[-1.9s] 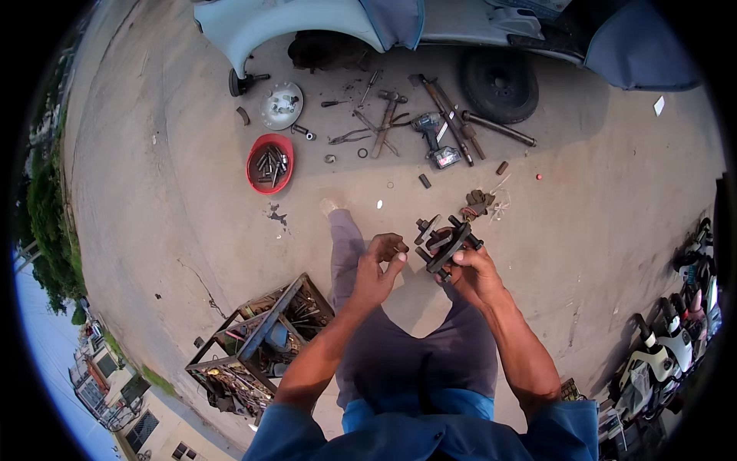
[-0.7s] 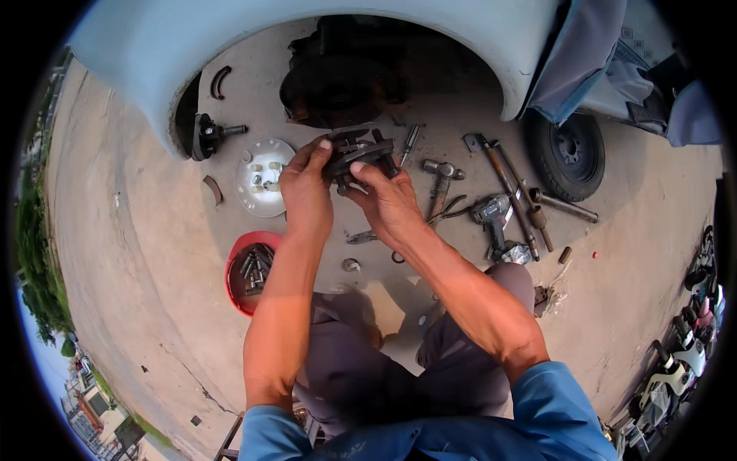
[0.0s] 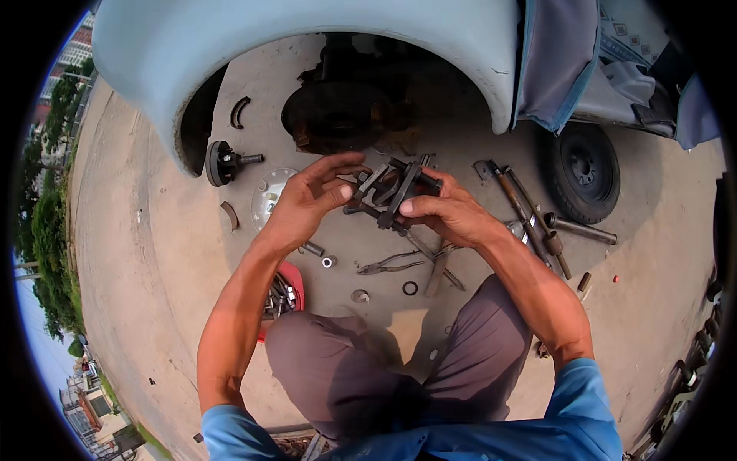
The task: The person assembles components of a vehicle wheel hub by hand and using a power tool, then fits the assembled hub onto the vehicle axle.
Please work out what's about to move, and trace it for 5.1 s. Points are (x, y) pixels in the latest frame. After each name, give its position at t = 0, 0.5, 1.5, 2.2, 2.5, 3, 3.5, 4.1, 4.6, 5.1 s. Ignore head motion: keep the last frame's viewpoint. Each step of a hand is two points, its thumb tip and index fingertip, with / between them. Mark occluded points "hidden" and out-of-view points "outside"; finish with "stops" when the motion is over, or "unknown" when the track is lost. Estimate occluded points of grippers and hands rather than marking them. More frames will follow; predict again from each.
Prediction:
dark steel flanged hub puller with bolts: (400, 194) (429, 247) (430, 303) (435, 307) (428, 314) (432, 313) (429, 315) (435, 310) (433, 309) (433, 299)
rectangular steel plate with a hole: (373, 180) (410, 240) (415, 293) (418, 301) (411, 310) (413, 307) (412, 310) (416, 301) (415, 298) (410, 289)
small dark hex nut: (363, 177) (400, 240) (407, 295) (412, 297) (401, 308) (409, 301) (402, 308) (411, 298) (408, 303) (404, 300)
left hand: (354, 184)/(356, 154) (402, 256)/(409, 235) (412, 288)/(417, 281) (413, 296)/(418, 292) (408, 296)/(404, 300) (410, 302)/(414, 296) (405, 301)/(409, 298) (412, 299)/(418, 293) (413, 290)/(417, 289) (412, 283)/(416, 281)
right hand: (404, 198)/(390, 171) (433, 260)/(420, 235) (430, 313)/(424, 296) (438, 317)/(430, 300) (430, 324)/(422, 309) (434, 320)/(427, 306) (431, 322)/(423, 308) (438, 316)/(429, 303) (437, 318)/(429, 302) (436, 308)/(430, 294)

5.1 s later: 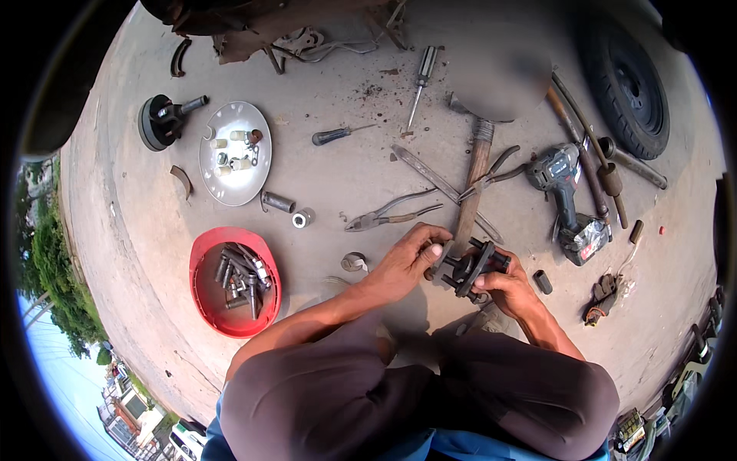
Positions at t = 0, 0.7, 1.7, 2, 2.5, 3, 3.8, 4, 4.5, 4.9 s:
dark steel flanged hub puller with bolts: (473, 269) (484, 260) (473, 245) (471, 240) (477, 242) (476, 233) (478, 262) (480, 265) (477, 259) (473, 262)
rectangular steel plate with a hole: (441, 257) (453, 248) (442, 225) (440, 220) (337, 86) (363, 106) stops
small dark hex nut: (431, 272) hidden hidden hidden hidden hidden (371, 186) stops
left hand: (442, 246)/(446, 240) (450, 237)/(453, 234) (437, 210)/(447, 219) (431, 206)/(440, 212) (321, 86)/(325, 80) (363, 159)/(372, 134) (454, 266)/(467, 231) (452, 265)/(467, 228) (440, 247)/(447, 219) (440, 261)/(445, 229)
right hand: (480, 283)/(468, 260) (495, 270)/(483, 248) (479, 260)/(470, 226) (481, 252)/(471, 221) (485, 257)/(477, 227) (487, 247)/(474, 219) (489, 284)/(479, 247) (491, 286)/(479, 247) (481, 279)/(471, 244) (476, 277)/(468, 248)

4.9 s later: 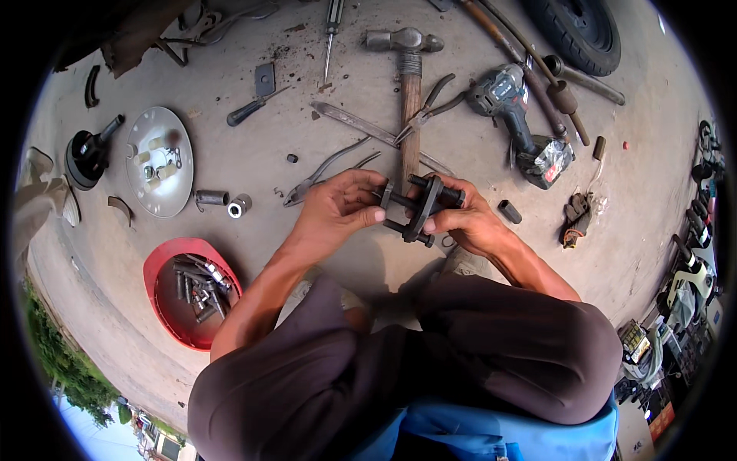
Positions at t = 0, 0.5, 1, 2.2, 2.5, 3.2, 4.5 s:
dark steel flanged hub puller with bolts: (420, 209) (428, 210) (428, 211) (429, 214) (428, 213) (431, 213) (333, 87)
small dark hex nut: (293, 158) (331, 171) (380, 188) (389, 203) (388, 203) (395, 205) (241, 76)
left hand: (383, 216)/(382, 181) (303, 160)/(299, 148) (374, 192)/(377, 177) (383, 217)/(387, 199) (379, 221)/(382, 200) (388, 214)/(387, 173) (281, 100)/(234, 76)
right hand: (426, 225)/(411, 195) (436, 228)/(420, 194) (436, 233)/(412, 193) (435, 231)/(419, 207) (434, 228)/(420, 207) (438, 230)/(422, 207) (338, 141)/(327, 35)

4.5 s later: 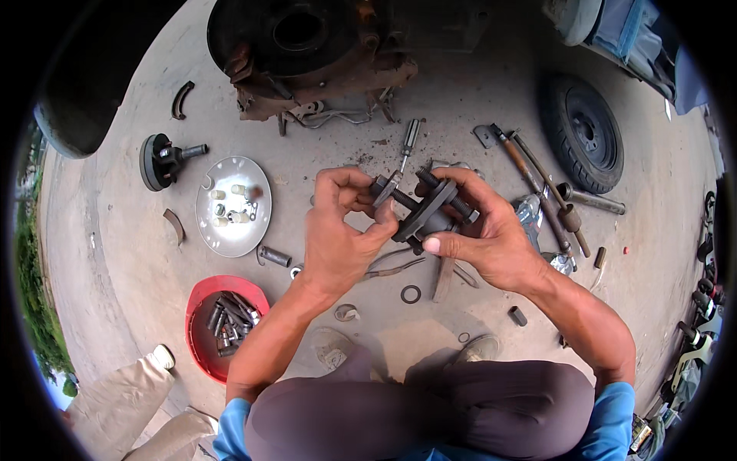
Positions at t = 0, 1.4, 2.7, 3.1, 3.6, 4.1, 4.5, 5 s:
dark steel flanged hub puller with bolts: (425, 210) (349, 51) (342, 46) (338, 47) (342, 50) (341, 44) (354, 53) (350, 54)
left hand: (387, 207)/(363, 181) (298, 61)/(286, 59) (301, 64)/(293, 47) (302, 49)/(266, 46) (314, 46)/(253, 42) (312, 42)/(249, 24) (311, 40)/(239, 22) (315, 39)/(246, 23)
right hand: (426, 242)/(427, 176) (361, 64)/(385, 38) (355, 71)/(378, 55) (350, 68)/(372, 48) (350, 22)/(388, 57) (332, 81)/(382, 43) (360, 64)/(368, 94) (346, 62)/(365, 88)

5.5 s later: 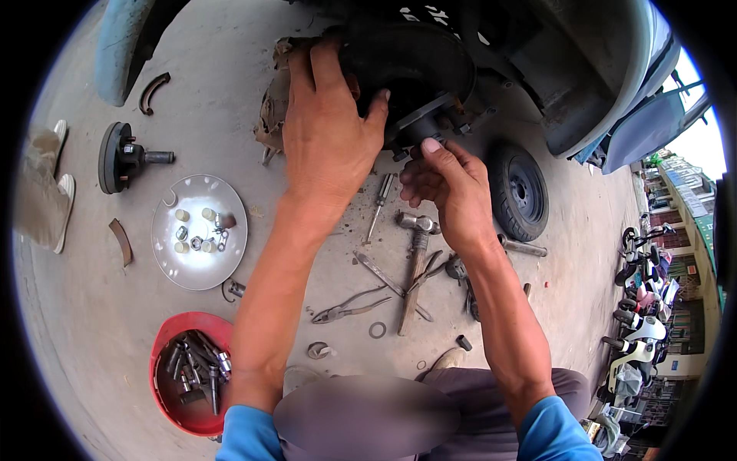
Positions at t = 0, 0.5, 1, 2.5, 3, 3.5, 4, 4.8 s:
dark steel flanged hub puller with bolts: (423, 122) (425, 117) (425, 117) (437, 221) (417, 214) (400, 231) (395, 233) (397, 243)
small dark hex nut: hidden hidden hidden (410, 200) (387, 204) (366, 210) (352, 200) hidden
left hand: (381, 91)/(337, 43) (381, 91)/(338, 38) (375, 107)/(319, 56) (422, 227)/(425, 185) (407, 250)/(397, 184) (389, 228)/(378, 196) (385, 225)/(379, 184) (397, 191)/(387, 173)
right hand: (429, 136)/(413, 156) (444, 128)/(422, 152) (465, 136)/(440, 146) (467, 233)/(444, 248) (467, 221)/(428, 246) (431, 251)/(410, 248) (433, 240)/(398, 213) (408, 296)/(402, 209)

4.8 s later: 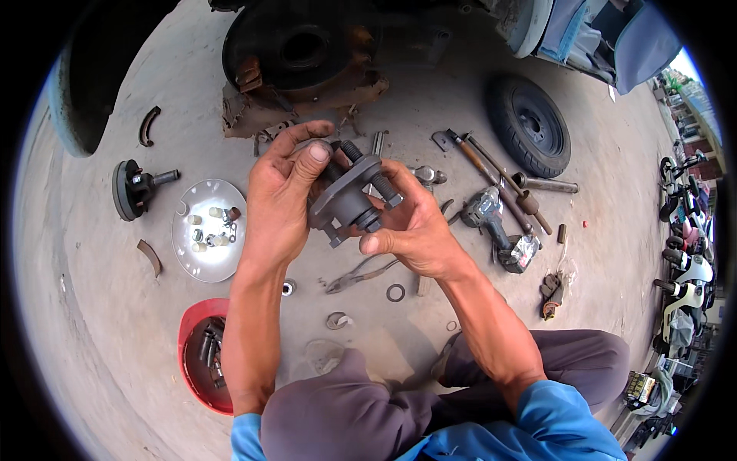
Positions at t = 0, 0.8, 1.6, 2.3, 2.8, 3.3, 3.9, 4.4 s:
dark steel flanged hub puller with bolts: (347, 194) (340, 85) (348, 67) (348, 64) (344, 57) (339, 61) (342, 59) (346, 61)
left hand: (322, 141)/(327, 128) (294, 74)/(282, 73) (303, 84)/(284, 80) (311, 72)/(289, 77) (314, 72)/(296, 73) (304, 67)/(250, 61) (307, 70)/(275, 56) (308, 61)/(267, 50)
right hand: (362, 246)/(356, 159) (349, 124)/(361, 62) (356, 82)/(371, 37) (364, 90)/(388, 61) (358, 82)/(386, 57) (352, 72)/(383, 54) (356, 68)/(381, 73) (382, 66)/(384, 73)

